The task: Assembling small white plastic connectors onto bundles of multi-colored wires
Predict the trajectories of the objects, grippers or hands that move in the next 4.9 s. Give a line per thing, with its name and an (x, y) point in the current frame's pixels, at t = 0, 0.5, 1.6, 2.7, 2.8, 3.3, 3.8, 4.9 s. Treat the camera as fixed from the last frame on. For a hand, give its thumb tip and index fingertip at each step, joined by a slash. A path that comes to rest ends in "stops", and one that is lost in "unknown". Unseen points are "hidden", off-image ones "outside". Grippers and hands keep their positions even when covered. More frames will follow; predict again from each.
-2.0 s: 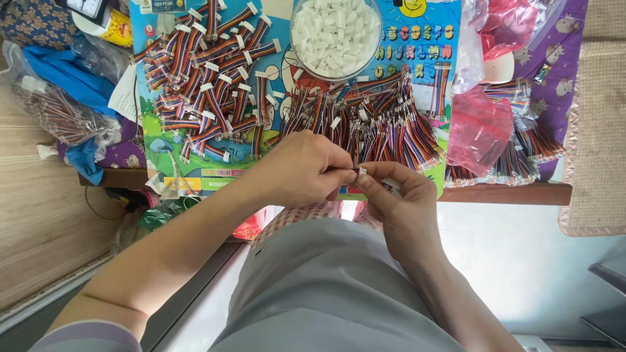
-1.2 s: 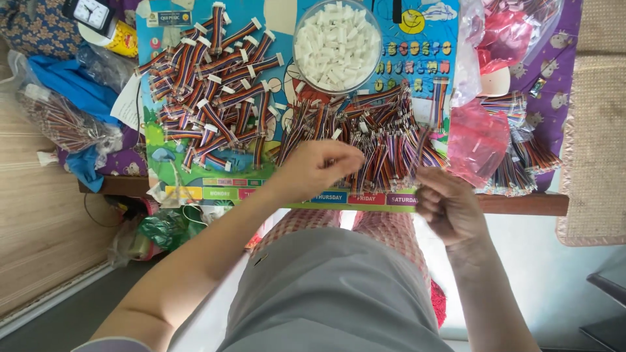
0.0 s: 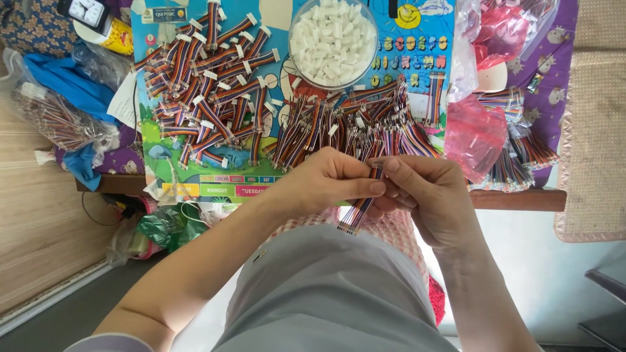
multi-colored ribbon wire: (362, 200) (353, 206) (339, 200) (342, 205) (342, 204) (351, 187) (350, 188) (244, 100)
small white plastic connector: hidden hidden (372, 181) (370, 197) (371, 195) (367, 186) (363, 188) (266, 90)
left hand: (375, 187)/(369, 200) (380, 191)/(375, 207) (363, 192)/(365, 201) (357, 206)/(356, 213) (357, 203)/(358, 209) (356, 194)/(360, 203) (353, 186)/(350, 199) (371, 167)/(378, 166)
right hand: (385, 161)/(371, 159) (386, 166)/(371, 161) (372, 179)/(372, 179) (379, 201)/(370, 187) (377, 202)/(370, 185) (365, 192)/(367, 182) (358, 195)/(363, 184) (423, 164)/(420, 161)

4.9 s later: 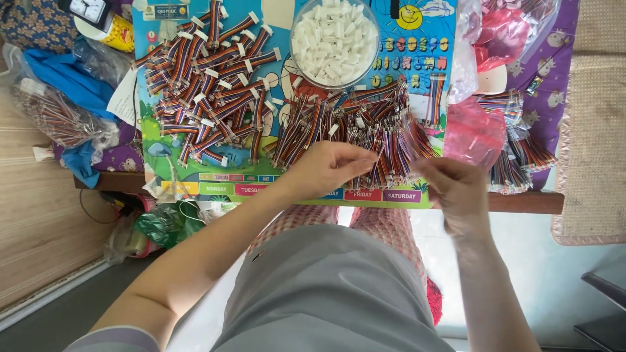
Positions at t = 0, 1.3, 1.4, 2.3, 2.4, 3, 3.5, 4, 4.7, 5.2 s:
multi-colored ribbon wire: (415, 149) (360, 208) (360, 211) (358, 209) (359, 210) (362, 209) (340, 213) (351, 211) (353, 209) (352, 196)
small white plastic connector: hidden hidden hidden (375, 198) (364, 199) (374, 210) (369, 213) (367, 215) (367, 213) (365, 200)
handful of white plastic connectors: hidden hidden hidden (388, 212) (388, 210) (386, 198) (390, 202) stops
left hand: (369, 167)/(376, 166) (381, 199)/(387, 201) (381, 202)/(386, 204) (363, 210)/(368, 214) (363, 212)/(367, 216) (364, 216)/(369, 221) (354, 212)/(355, 220) (350, 218)/(355, 222) (350, 211)/(355, 217) (349, 204)/(356, 211)
right hand: (421, 164)/(418, 162) (390, 161)/(381, 172) (384, 162)/(376, 172) (380, 196)/(367, 177) (373, 199)/(363, 179) (375, 206)/(367, 186) (378, 209)/(370, 190) (374, 211)/(368, 193) (370, 212)/(366, 196) (363, 205)/(365, 193)

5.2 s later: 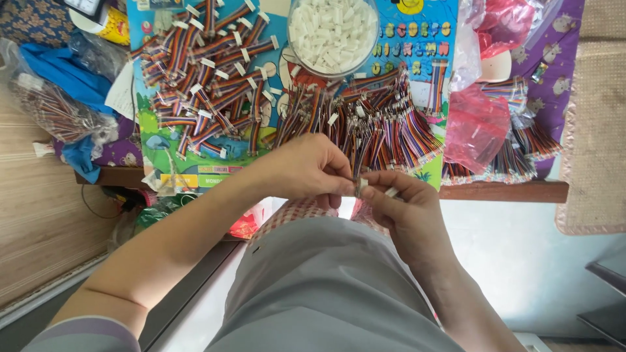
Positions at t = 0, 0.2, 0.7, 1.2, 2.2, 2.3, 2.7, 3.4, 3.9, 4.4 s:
multi-colored ribbon wire: (351, 183) (351, 177) (349, 171) (344, 173) (227, 101) stops
multi-colored ribbon wire: hidden hidden hidden hidden (424, 135) (425, 135) (384, 150) (352, 176) (366, 169) (365, 172)
small white plastic connector: (363, 185) (365, 177) (363, 171) (354, 175) (247, 88) stops
handful of white plastic connectors: (391, 193) (393, 186) (392, 180) (380, 183) (394, 189) (396, 190) (402, 192) hidden hidden (395, 187)
left hand: (348, 191)/(355, 199) (350, 187)/(358, 197) (348, 178)/(349, 193) (343, 172)/(345, 183) (343, 145)/(349, 137) (346, 150)/(351, 139) (384, 155)/(392, 154) (370, 151)/(379, 157) (373, 171)/(380, 174) (368, 181)/(374, 187)
right hand: (363, 194)/(364, 181) (365, 186)/(369, 175) (361, 179)/(365, 168) (351, 184)/(353, 174) (424, 156)/(434, 150) (425, 157)/(431, 155) (387, 166)/(378, 185) (397, 160)/(383, 162) (388, 145)/(376, 161) (389, 166)/(375, 156)

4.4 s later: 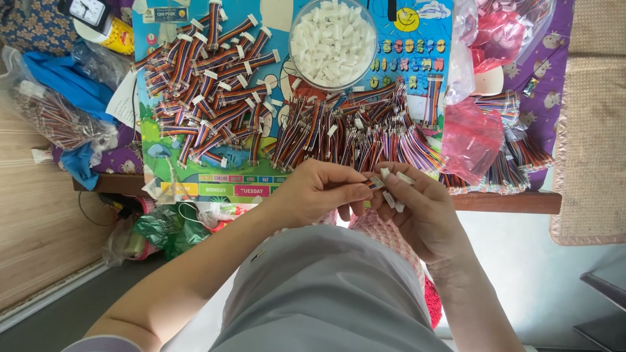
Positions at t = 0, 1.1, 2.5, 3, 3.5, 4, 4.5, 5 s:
multi-colored ribbon wire: (366, 184) (347, 208) (355, 199) (358, 191) (354, 186) (341, 177) (278, 122) hidden
small white plastic connector: (384, 174) (377, 202) (369, 199) (374, 190) (367, 188) (356, 181) (295, 121) hidden
left hand: (369, 192)/(374, 198) (360, 207)/(363, 215) (358, 209)/(362, 214) (354, 198)/(360, 209) (351, 187)/(350, 203) (347, 182)/(342, 184) (284, 137)/(287, 136) (282, 118)/(281, 101)
right hand: (389, 178)/(375, 167) (388, 207)/(381, 188) (368, 203)/(369, 191) (369, 194)/(371, 183) (363, 194)/(365, 185) (357, 185)/(359, 176) (395, 169)/(392, 164) (435, 158)/(448, 158)

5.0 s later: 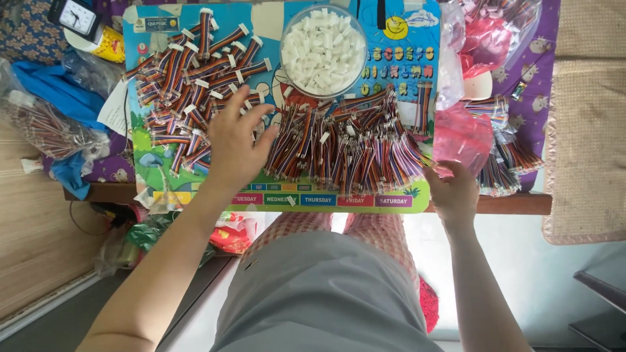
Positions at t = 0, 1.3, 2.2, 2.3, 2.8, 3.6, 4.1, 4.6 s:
multi-colored ribbon wire: (419, 154) (347, 150) (350, 210) (351, 206) (356, 179) (351, 194) (352, 200) (338, 207)
small white plastic connector: hidden hidden hidden hidden (379, 180) (367, 189) (365, 196) (368, 199)
handful of white plastic connectors: hidden hidden hidden hidden (376, 189) (379, 206) (380, 216) (387, 219)
left hand: (274, 125)/(273, 109) (359, 167)/(363, 167) (374, 198)/(376, 206) (375, 190)/(378, 200) (360, 182)/(364, 185) (355, 202)/(360, 202) (353, 205)/(360, 206) (351, 208)/(354, 214)
right hand: (428, 161)/(441, 161) (352, 173)/(348, 176) (360, 167)/(355, 170) (376, 161)/(368, 163) (375, 189)/(362, 157) (362, 201)/(356, 175) (372, 201)/(361, 178) (374, 201)/(366, 189)

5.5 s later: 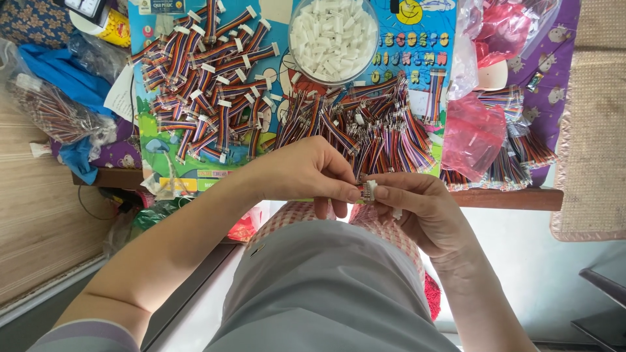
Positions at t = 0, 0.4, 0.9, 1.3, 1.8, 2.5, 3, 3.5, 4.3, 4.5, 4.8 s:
multi-colored ribbon wire: (354, 192) (356, 191) (355, 181) (356, 176) (347, 179) (244, 102) stops
multi-colored ribbon wire: hidden hidden hidden hidden hidden (357, 162) (361, 145) (357, 149) (365, 167) (363, 167) (359, 180)
small white plastic connector: (372, 190) (370, 192) (366, 182) (367, 179) (357, 184) (269, 99) stops
small white plastic connector: hidden hidden hidden hidden hidden hidden hidden hidden (381, 160) (379, 165) (371, 177)
handful of white plastic connectors: (397, 213) hidden hidden hidden hidden hidden hidden hidden (390, 182) (395, 195) hidden
left hand: (356, 198)/(362, 201) (355, 198)/(363, 200) (352, 193)/(361, 200) (350, 184)/(352, 198) (346, 181)/(342, 194) (328, 124)/(333, 125) (355, 143)/(353, 106) (364, 125)/(377, 126) (365, 162)/(371, 170) (364, 175)/(369, 183) (361, 183)/(364, 191)
right hand: (382, 194)/(371, 179) (376, 197)/(370, 182) (362, 188)/(365, 179) (364, 186)/(367, 176) (353, 186)/(352, 178) (366, 164)/(364, 156) (366, 163)/(359, 161) (361, 177)/(357, 172) (388, 165)/(374, 139) (391, 163)/(373, 159) (376, 187)/(366, 168)

